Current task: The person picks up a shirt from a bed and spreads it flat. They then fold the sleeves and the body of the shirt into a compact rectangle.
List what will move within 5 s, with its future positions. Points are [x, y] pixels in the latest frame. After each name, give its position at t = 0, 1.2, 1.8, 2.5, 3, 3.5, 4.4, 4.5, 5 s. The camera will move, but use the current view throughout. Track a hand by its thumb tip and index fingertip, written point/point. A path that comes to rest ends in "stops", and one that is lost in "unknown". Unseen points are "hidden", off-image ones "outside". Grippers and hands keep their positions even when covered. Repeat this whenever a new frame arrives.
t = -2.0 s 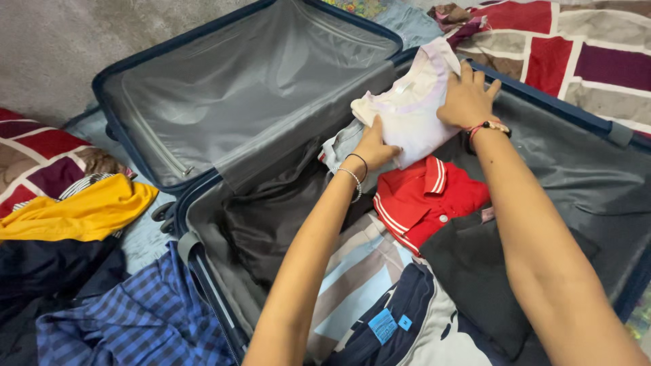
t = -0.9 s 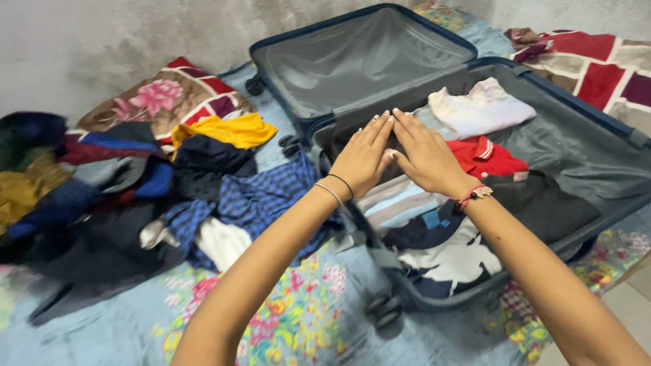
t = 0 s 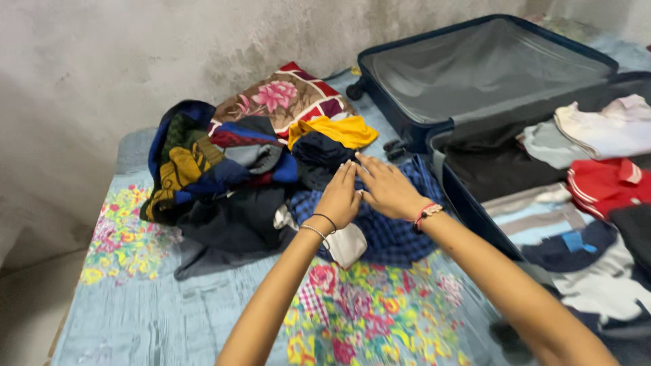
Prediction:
yellow and navy shirt with striped band: [328, 144] [333, 127] [339, 147] [293, 322] [296, 315] [284, 317] [302, 297] [309, 297] [318, 294]
left hand: [359, 193]/[351, 164] [328, 146]/[318, 120] [341, 182]/[319, 151] [246, 347]/[241, 332] [238, 307]/[242, 312] [210, 292]/[228, 290] [201, 303]/[205, 285] [190, 308]/[195, 291] [219, 323]/[203, 294]
right hand: [363, 196]/[358, 163] [345, 134]/[345, 118] [356, 153]/[354, 128] [299, 365]/[264, 348] [320, 271]/[324, 251] [303, 316]/[304, 282] [360, 269]/[355, 252] [389, 258]/[384, 245] [328, 289]/[325, 282]

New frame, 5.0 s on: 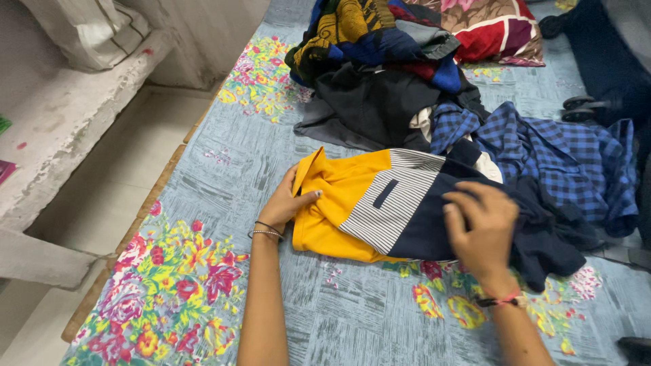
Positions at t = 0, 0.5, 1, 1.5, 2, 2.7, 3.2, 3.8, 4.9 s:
yellow and navy shirt with striped band: [427, 211] [431, 205] [490, 199] [486, 193] [490, 238] [396, 272] [350, 239] [386, 239] [416, 278]
left hand: [318, 194]/[310, 163] [310, 181]/[312, 164] [388, 212]/[381, 174] [458, 205]/[447, 164] [519, 303]/[484, 275] [313, 207]/[309, 199] [262, 179]/[257, 180] [320, 278]/[330, 205] [301, 224]/[299, 199]
right hand: [450, 209]/[450, 200] [401, 236]/[400, 217] [563, 191]/[551, 187] [484, 234]/[529, 200] [535, 227]/[523, 194] [445, 256]/[466, 261] [415, 261]/[426, 255] [437, 271]/[451, 195] [501, 254]/[507, 221]

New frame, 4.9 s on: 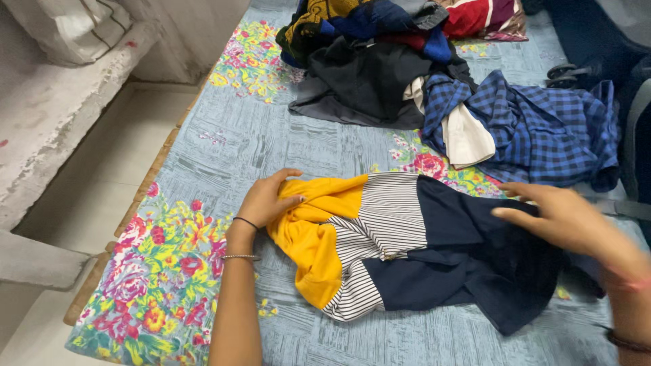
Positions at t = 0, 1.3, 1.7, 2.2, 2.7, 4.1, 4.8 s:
yellow and navy shirt with striped band: [417, 244] [387, 231] [369, 216] [400, 227] [398, 206] [406, 198] [392, 194]
left hand: [302, 199]/[299, 175] [228, 156]/[233, 161] [238, 152]/[239, 143] [292, 187]/[283, 201] [288, 174]/[283, 185] [357, 235]/[360, 211] [327, 201]/[330, 172]
right hand: [497, 216]/[501, 186] [424, 118]/[421, 103] outside [305, 175]/[301, 159] [374, 277]/[364, 261] [413, 236]/[414, 226] [422, 223]/[410, 186]

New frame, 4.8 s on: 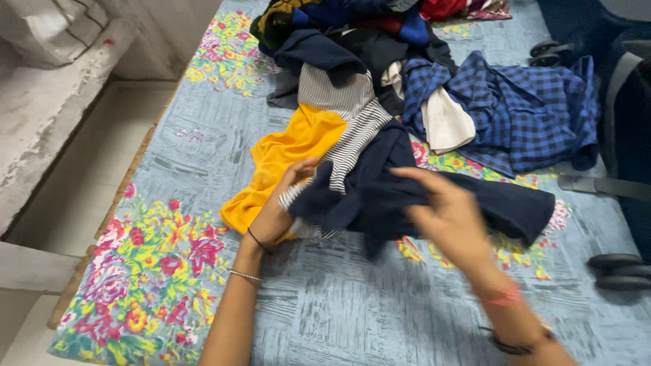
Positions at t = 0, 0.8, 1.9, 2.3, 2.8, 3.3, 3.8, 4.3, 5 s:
yellow and navy shirt with striped band: [376, 183] [377, 187] [393, 231] [400, 225] [386, 220] [375, 212] [368, 197] [383, 218] [386, 239]
left hand: [311, 194]/[312, 163] [307, 206]/[313, 207] [261, 150]/[248, 137] [262, 143]/[257, 141] [218, 143]/[220, 138] [223, 143]/[224, 142] [240, 148]/[233, 142] [235, 148]/[230, 143] [238, 207]/[232, 228]
right hand: [407, 211]/[394, 173] [484, 239]/[490, 227] [492, 209]/[499, 196] [521, 112]/[523, 98] [303, 148]/[298, 121] [305, 118]/[308, 98] [309, 100]/[314, 76] [320, 141]/[325, 119] [337, 193]/[337, 176]

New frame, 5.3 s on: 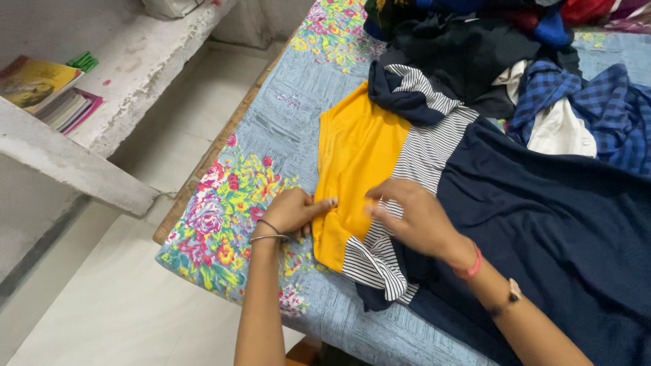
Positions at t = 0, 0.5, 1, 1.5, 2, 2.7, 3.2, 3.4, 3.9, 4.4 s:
yellow and navy shirt with striped band: [463, 213] [451, 205] [443, 203] [417, 174] [390, 165] [408, 183] [406, 189] [412, 198] [416, 212] [401, 198]
left hand: [332, 202]/[310, 225] [281, 198]/[274, 195] [283, 197]/[283, 205] [240, 159]/[241, 157] [216, 154]/[211, 152] [233, 165]/[227, 150] [353, 265]/[354, 239] [342, 277]/[345, 258] [404, 161]/[398, 156] [403, 92]/[400, 91]
right hand: [370, 210]/[371, 198] [333, 232]/[326, 222] [336, 104]/[330, 102] [324, 70]/[322, 68] [280, 112]/[278, 81] [361, 202]/[349, 178] [434, 299]/[428, 269] [487, 328]/[475, 298] [578, 202]/[576, 189] [597, 178]/[605, 162]

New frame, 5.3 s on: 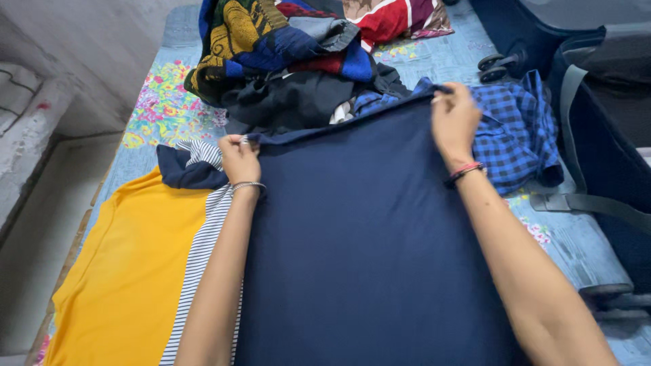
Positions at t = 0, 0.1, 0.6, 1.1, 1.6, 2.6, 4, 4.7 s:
yellow and navy shirt with striped band: [310, 259] [308, 256] [304, 274] stops
left hand: [245, 137]/[239, 136] [258, 146]/[246, 141] [295, 170]/[274, 148] [341, 210]/[338, 178] [463, 344]/[457, 285] outside [271, 223]/[254, 199] [294, 233]/[298, 210]
right hand: [438, 99]/[445, 85] [416, 122]/[425, 97] [406, 140]/[419, 115] [412, 175]/[426, 144] [366, 217]/[359, 191] [460, 225]/[459, 199] [386, 275]/[379, 238] [363, 169]/[363, 147]

